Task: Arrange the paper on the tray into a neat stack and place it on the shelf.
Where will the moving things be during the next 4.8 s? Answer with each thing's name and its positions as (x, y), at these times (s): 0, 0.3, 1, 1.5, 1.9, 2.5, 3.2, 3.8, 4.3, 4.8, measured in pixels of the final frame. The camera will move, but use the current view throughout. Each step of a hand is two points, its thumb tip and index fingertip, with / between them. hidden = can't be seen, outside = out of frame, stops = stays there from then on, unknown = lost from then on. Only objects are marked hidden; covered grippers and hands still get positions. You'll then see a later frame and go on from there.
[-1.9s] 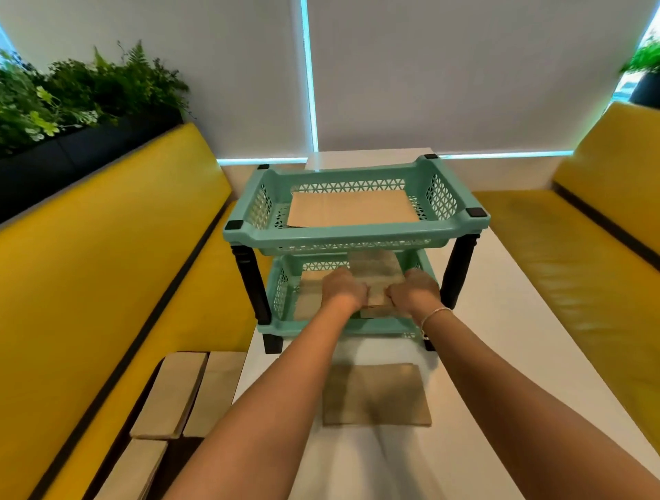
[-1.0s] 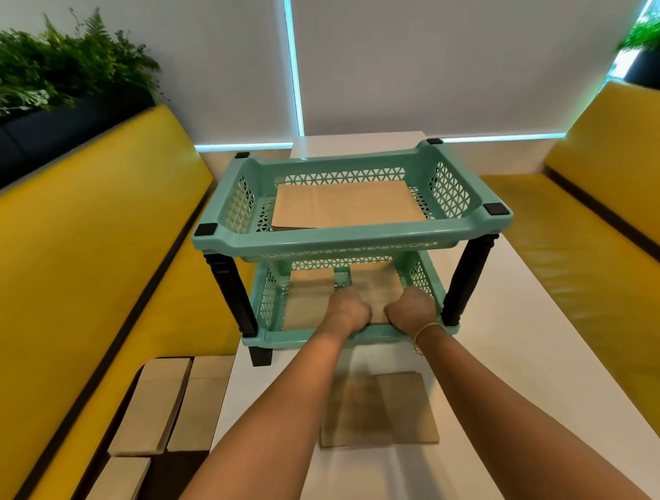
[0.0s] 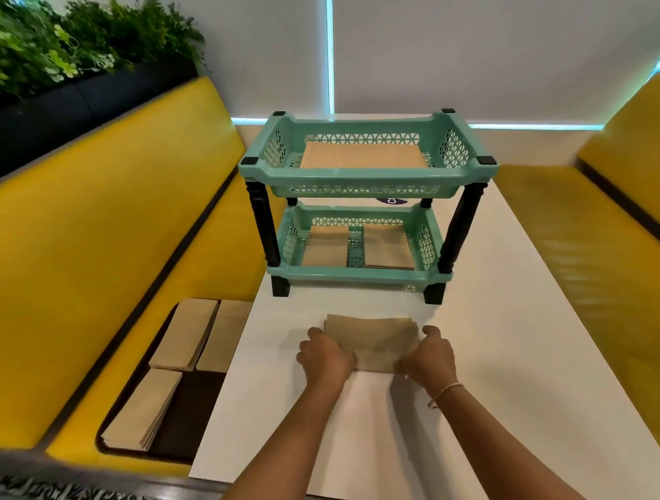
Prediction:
small stack of brown paper bags: (372, 342) (377, 360) (384, 355) (392, 333) (391, 340) (388, 347) (328, 229) (325, 242) stops
left hand: (344, 353)/(320, 335) (346, 369)/(335, 357) (372, 363)/(351, 341) (354, 335)/(359, 330) (393, 370)/(380, 340) (374, 361)/(373, 346) (313, 238)/(308, 226) (308, 255)/(301, 246) (314, 252)/(313, 256) (265, 288)/(270, 274)
right hand: (401, 364)/(423, 331) (405, 383)/(421, 351) (410, 364)/(410, 343) (418, 331)/(436, 300) (381, 371)/(393, 341) (410, 363)/(398, 340) (347, 243)/(358, 229) (340, 250)/(346, 245) (338, 254)/(341, 255) (291, 289)/(284, 280)

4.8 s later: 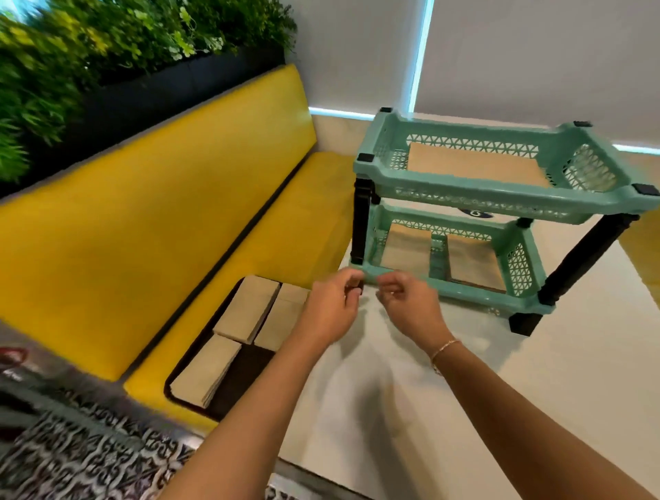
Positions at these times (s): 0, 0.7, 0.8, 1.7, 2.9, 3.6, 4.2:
small stack of brown paper bags: (206, 370) (206, 370) (212, 367) (231, 362) (461, 350) (470, 356) (468, 375)
left hand: (358, 285)/(362, 271) (186, 373)/(173, 359) (191, 373)/(176, 362) (202, 376)/(195, 367) (429, 325)/(437, 305) (447, 349)/(448, 331) (462, 385)/(443, 347)
right hand: (381, 290)/(373, 280) (210, 364)/(218, 353) (210, 371)/(216, 361) (220, 363)/(245, 347) (491, 356)/(502, 347) (506, 374)/(516, 356) (498, 402)/(512, 380)

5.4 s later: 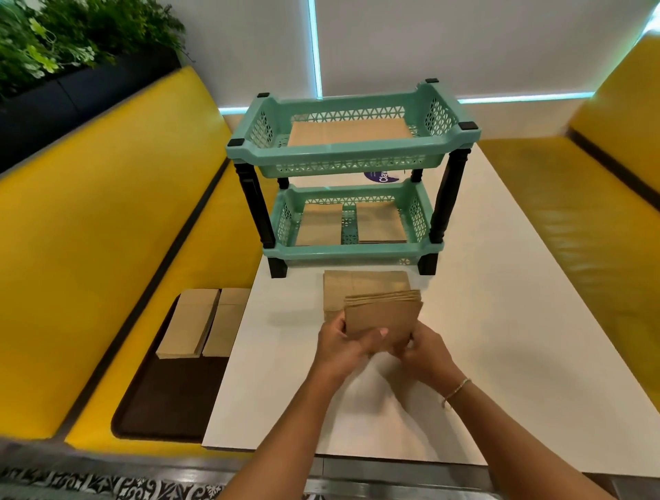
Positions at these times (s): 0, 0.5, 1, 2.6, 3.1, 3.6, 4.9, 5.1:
small stack of brown paper bags: (382, 318) (369, 329) (369, 331) (316, 214) (316, 215) (315, 213) (318, 221) (318, 221)
left hand: (384, 332)/(373, 309) (349, 332)/(340, 316) (356, 337)/(344, 323) (301, 230)/(295, 223) (301, 230)/(303, 231) (312, 219)/(308, 206) (352, 282)/(337, 265) (349, 289)/(346, 282)
right hand: (387, 342)/(389, 325) (408, 325)/(402, 301) (409, 329)/(401, 310) (326, 224)/(330, 226) (324, 230)/(323, 234) (336, 218)/(336, 219) (396, 308)/(390, 299) (397, 306)/(390, 300)

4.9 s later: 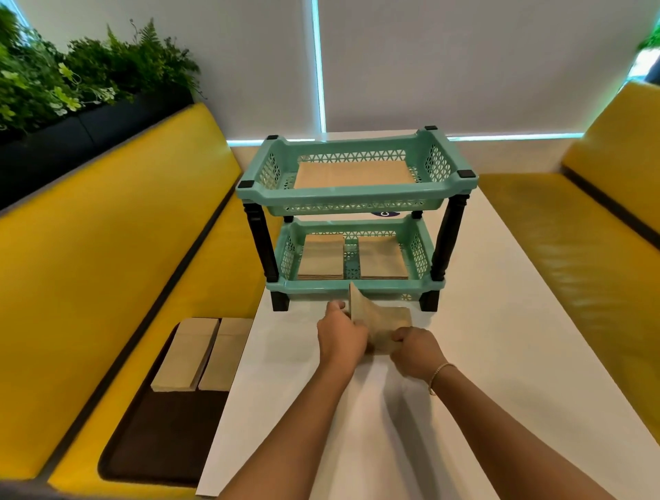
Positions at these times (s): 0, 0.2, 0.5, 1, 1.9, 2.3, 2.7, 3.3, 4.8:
small stack of brown paper bags: (377, 323) (374, 322) (389, 328) (388, 355) (386, 354) (383, 346) (380, 348) (373, 369) (380, 253)
left hand: (355, 319)/(339, 301) (352, 326)/(348, 318) (357, 345)/(358, 321) (375, 359)/(359, 344) (387, 372)/(377, 347) (397, 357)/(370, 325) (387, 351)/(375, 332) (360, 383)/(353, 365) (367, 256)/(356, 245)
right hand: (398, 346)/(393, 335) (399, 344)/(393, 337) (410, 349)/(425, 317) (405, 365)/(411, 348) (383, 377)/(383, 355) (380, 367)/(387, 339) (396, 376)/(395, 346) (407, 375)/(402, 351) (389, 253)/(396, 260)

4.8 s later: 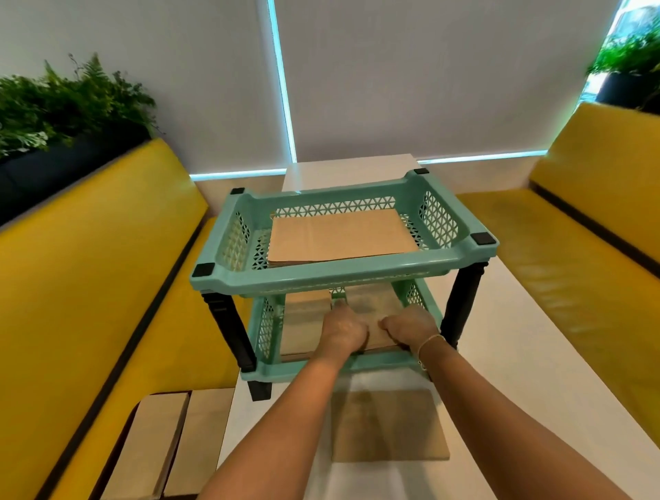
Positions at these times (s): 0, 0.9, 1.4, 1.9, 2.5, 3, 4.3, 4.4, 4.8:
small stack of brown paper bags: (388, 425) (388, 425) (390, 432) (409, 449) (406, 459) (385, 437) (306, 321) stops
left hand: (361, 322)/(346, 306) (367, 317)/(357, 308) (363, 432)/(329, 412) (375, 452)/(365, 427) (372, 458)/(368, 452) (367, 460)/(365, 432) (300, 338)/(298, 338) (298, 339)/(293, 338) unknown
right hand: (388, 317)/(396, 322) (379, 316)/(395, 293) (423, 431)/(424, 399) (427, 460)/(450, 412) (438, 446)/(433, 423) (407, 450)/(399, 414) (320, 340)/(329, 320) (321, 340)/(328, 326) unknown

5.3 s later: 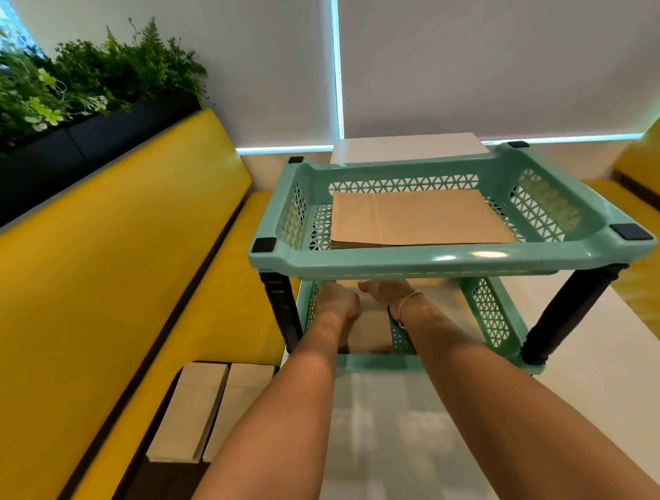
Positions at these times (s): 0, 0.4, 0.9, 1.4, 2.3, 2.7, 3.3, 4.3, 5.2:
stack of larger brown paper bags: (238, 409) (238, 409) (238, 409) (238, 409) (238, 409) (246, 412) (245, 407) (320, 473) (437, 450)
left hand: (346, 302)/(336, 297) (350, 312)/(349, 315) (348, 321)/(330, 301) (242, 443)/(250, 424) (200, 446)/(210, 436) (217, 462)/(221, 445) (222, 462)/(222, 444) (276, 460)/(245, 400) (390, 450)/(347, 416)
right hand: (357, 283)/(366, 284) (357, 308)/(374, 308) (377, 317)/(390, 300) (294, 458)/(283, 443) (235, 419)/(258, 410) (235, 438)/(262, 435) (235, 440)/(246, 431) outside/(340, 482) (493, 457)/(485, 412)

